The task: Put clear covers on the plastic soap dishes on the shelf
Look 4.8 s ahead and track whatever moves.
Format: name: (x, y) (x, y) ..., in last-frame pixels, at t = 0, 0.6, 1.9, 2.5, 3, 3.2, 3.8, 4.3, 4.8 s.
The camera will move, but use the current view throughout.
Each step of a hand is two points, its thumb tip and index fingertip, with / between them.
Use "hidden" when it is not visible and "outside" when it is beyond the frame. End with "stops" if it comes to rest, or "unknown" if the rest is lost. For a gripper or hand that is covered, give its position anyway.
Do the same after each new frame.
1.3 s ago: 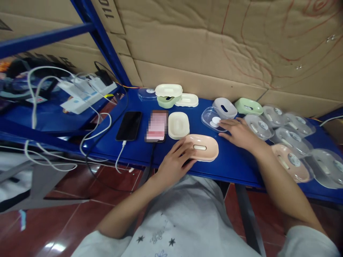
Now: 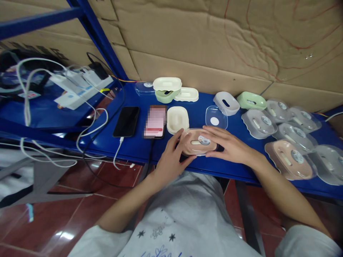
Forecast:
small peach soap dish: (198, 143) (197, 143) (204, 132) (207, 133) (207, 134) (208, 135) (227, 136) stops
clear cover with sticker: (199, 140) (197, 140) (205, 131) (208, 131) (208, 133) (209, 133) (228, 135) (233, 134) (233, 134)
green slotted soap dish: (167, 95) (167, 95) (167, 95) (183, 97) (189, 100) (188, 98) (191, 104) (188, 115) (198, 135)
cream soap dish base: (178, 119) (178, 119) (178, 119) (178, 119) (178, 119) (178, 119) (178, 119) (184, 130) (192, 155)
left hand: (194, 155)/(191, 134) (193, 155)/(192, 135) (170, 109)/(172, 101) (175, 98)/(175, 99) (180, 102)/(183, 99) (177, 102)/(182, 95) (186, 114)/(191, 112) (174, 118)/(180, 116) (182, 144)/(191, 140)
right hand: (208, 156)/(199, 135) (205, 153)/(194, 143) (208, 139)/(206, 129) (209, 141)/(207, 132) (230, 127)/(219, 124) (223, 128)/(216, 120) (203, 152)/(194, 141) (182, 156)/(181, 137) (210, 161)/(213, 144)

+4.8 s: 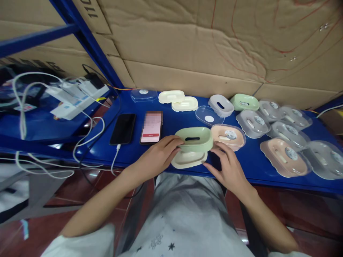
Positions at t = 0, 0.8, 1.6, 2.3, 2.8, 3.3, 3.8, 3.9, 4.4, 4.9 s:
small peach soap dish: (228, 137) (228, 137) (228, 137) (228, 137) (228, 137) (228, 139) (227, 127) (224, 124) (202, 100) (204, 105)
clear cover with sticker: (228, 136) (228, 136) (228, 136) (228, 136) (228, 136) (228, 137) (228, 126) (225, 123) (202, 99) (205, 103)
green slotted soap dish: (193, 138) (185, 147) (179, 152) (178, 152) (182, 152) (190, 153) (190, 128) (187, 122) (175, 102) (175, 102)
clear cover with sticker: (210, 116) (210, 116) (184, 140) (185, 148) (185, 148) (193, 148) (192, 126) (188, 120) (176, 99) (176, 99)
cream soap dish base: (185, 104) (185, 104) (185, 104) (185, 104) (185, 104) (186, 104) (183, 96) (185, 91) (199, 115) (209, 143)
cream soap dish base: (171, 96) (171, 96) (171, 96) (171, 96) (171, 96) (171, 96) (175, 93) (173, 91) (178, 108) (188, 135)
gray slotted soap dish: (221, 105) (221, 105) (221, 105) (221, 105) (221, 105) (221, 105) (221, 105) (221, 105) (227, 103) (230, 102)
left hand: (178, 149)/(187, 144) (180, 161)/(187, 155) (183, 163)/(179, 144) (183, 162)/(182, 145) (181, 161)/(182, 146) (184, 110)/(184, 99) (172, 100)/(173, 101) (171, 97)/(173, 98) (178, 127)/(182, 125) (187, 149)/(200, 148)
right hand: (207, 164)/(208, 147) (210, 132)/(204, 127) (189, 127)/(184, 126) (189, 161)/(181, 139) (188, 161)/(182, 144) (204, 161)/(201, 141) (198, 140)/(199, 122) (193, 133)/(195, 117) (204, 109)/(203, 100) (229, 109)/(230, 105)

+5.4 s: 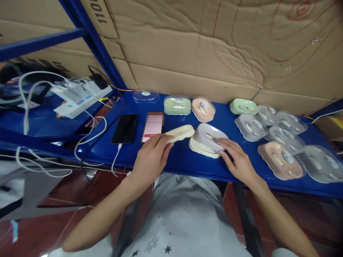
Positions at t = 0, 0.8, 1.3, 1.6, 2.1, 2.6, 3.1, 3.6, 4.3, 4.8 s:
cream soap dish base: (179, 133) (188, 124) (188, 125) (188, 125) (188, 125) (188, 125) (188, 125) (187, 126) (192, 145) (193, 152)
gray slotted soap dish: (211, 136) (202, 145) (201, 144) (202, 145) (203, 145) (206, 146) (205, 149) (212, 146) (222, 114) (216, 110)
clear cover with sticker: (146, 96) (146, 96) (149, 99) (153, 99) (191, 124) (207, 143) (206, 147) (213, 144) (222, 111) (217, 107)
left hand: (171, 145)/(174, 139) (180, 131)/(188, 130) (154, 104)/(154, 95) (155, 102)/(155, 97) (186, 133)/(190, 124) (200, 155)/(206, 144) (197, 158)/(207, 151) (191, 148)/(201, 137) (186, 159)/(192, 152) (189, 162)/(193, 160)
right hand: (220, 154)/(214, 144) (209, 160)/(201, 151) (208, 159)/(201, 151) (208, 159)/(201, 151) (208, 158)/(214, 138) (211, 157)/(213, 138) (214, 161)/(216, 145) (219, 157)/(221, 141) (221, 121)/(232, 113) (234, 113)/(237, 105)

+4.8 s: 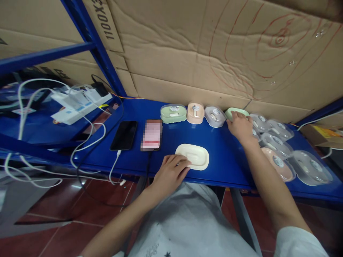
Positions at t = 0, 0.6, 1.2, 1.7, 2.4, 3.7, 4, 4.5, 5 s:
cream soap dish base: (192, 156) (194, 158) (194, 166) hidden hidden hidden hidden hidden hidden
green slotted soap dish: (236, 114) (225, 114) (192, 153) (191, 154) (191, 154) (197, 145) (232, 108) (225, 117) (221, 119)
clear cover with sticker: hidden hidden (229, 118) (231, 116) (230, 113) (200, 142) (234, 106) (226, 115) (227, 116)
large clear cover with sticker: (280, 162) (280, 162) (280, 162) (280, 162) (280, 162) (280, 162) (280, 162) (280, 162) (250, 153)
left hand: (188, 167)/(191, 165) (187, 169)/(192, 159) (187, 167)/(188, 156) (186, 166)/(186, 157) (185, 166)/(185, 155) (186, 167)/(186, 146) (186, 168)/(190, 152) (187, 169)/(190, 158) (183, 171)/(189, 160)
right hand: (228, 120)/(231, 112) (225, 127)/(225, 117) (203, 170)/(192, 159) (230, 118)/(228, 114) (232, 116)/(231, 110) (209, 155)/(205, 139) (232, 113)/(241, 103) (225, 120)/(229, 114) (249, 142)/(257, 128)

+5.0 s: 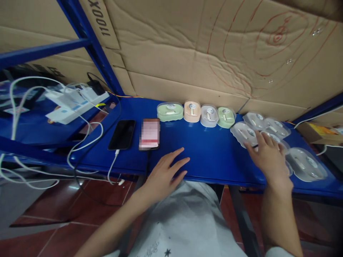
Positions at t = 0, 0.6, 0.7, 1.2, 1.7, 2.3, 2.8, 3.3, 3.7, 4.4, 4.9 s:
clear cover with sticker: (170, 109) (172, 109) (171, 109) (167, 105) (169, 101) stops
gray slotted soap dish: (209, 116) (209, 116) (209, 116) (209, 116) (209, 116) (206, 117) (207, 115) (212, 105) (213, 114) (208, 119) (208, 119)
clear cover with sticker: (210, 113) (210, 113) (210, 113) (209, 112) hidden hidden hidden (211, 103) stops
clear cover with sticker: (226, 114) (226, 114) (226, 114) (226, 114) (226, 114) (226, 114) (226, 114) (226, 114) (226, 114) (241, 110) hidden
large peach soap dish: (286, 168) (216, 144) (213, 143) stops
large clear cover with sticker: (246, 150) (218, 141) (214, 139) (213, 135) stops
left hand: (183, 169)/(188, 159) (169, 113)/(169, 107) (168, 113)/(169, 107) (164, 109)/(165, 105) (168, 113)/(170, 112) (165, 109)/(167, 107) (169, 118)/(170, 117) (180, 119)/(183, 117) (192, 124)/(196, 119) (188, 116)/(192, 114) (169, 111)/(170, 111)
right hand: (248, 140)/(256, 126) (218, 152)/(210, 141) (215, 148)/(207, 138) (213, 123)/(208, 108) unknown

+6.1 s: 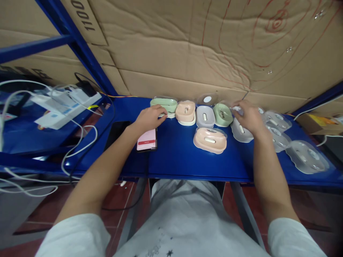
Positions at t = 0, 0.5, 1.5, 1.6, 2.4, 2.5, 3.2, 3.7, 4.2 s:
gray slotted soap dish: (242, 130) (241, 127) (214, 103) stops
clear cover with sticker: (257, 114) (257, 114) (257, 114) (257, 114) (257, 114) (257, 114) (257, 114) (256, 108) (256, 102)
left hand: (166, 115)/(167, 115) (166, 117)/(167, 116) (168, 117)/(169, 117) (169, 117)/(170, 118) (197, 131)/(201, 126) (198, 129)/(201, 125) (204, 128)/(205, 126) (196, 126)/(194, 127) (179, 115)/(179, 118)
right hand: (235, 114)/(230, 109) (237, 131)/(235, 121) (231, 118)/(226, 120) (219, 123)/(212, 123) (210, 119)/(207, 119) (208, 124)/(205, 122) (210, 111)/(205, 112) (234, 105)/(231, 104) (261, 101)/(266, 98)

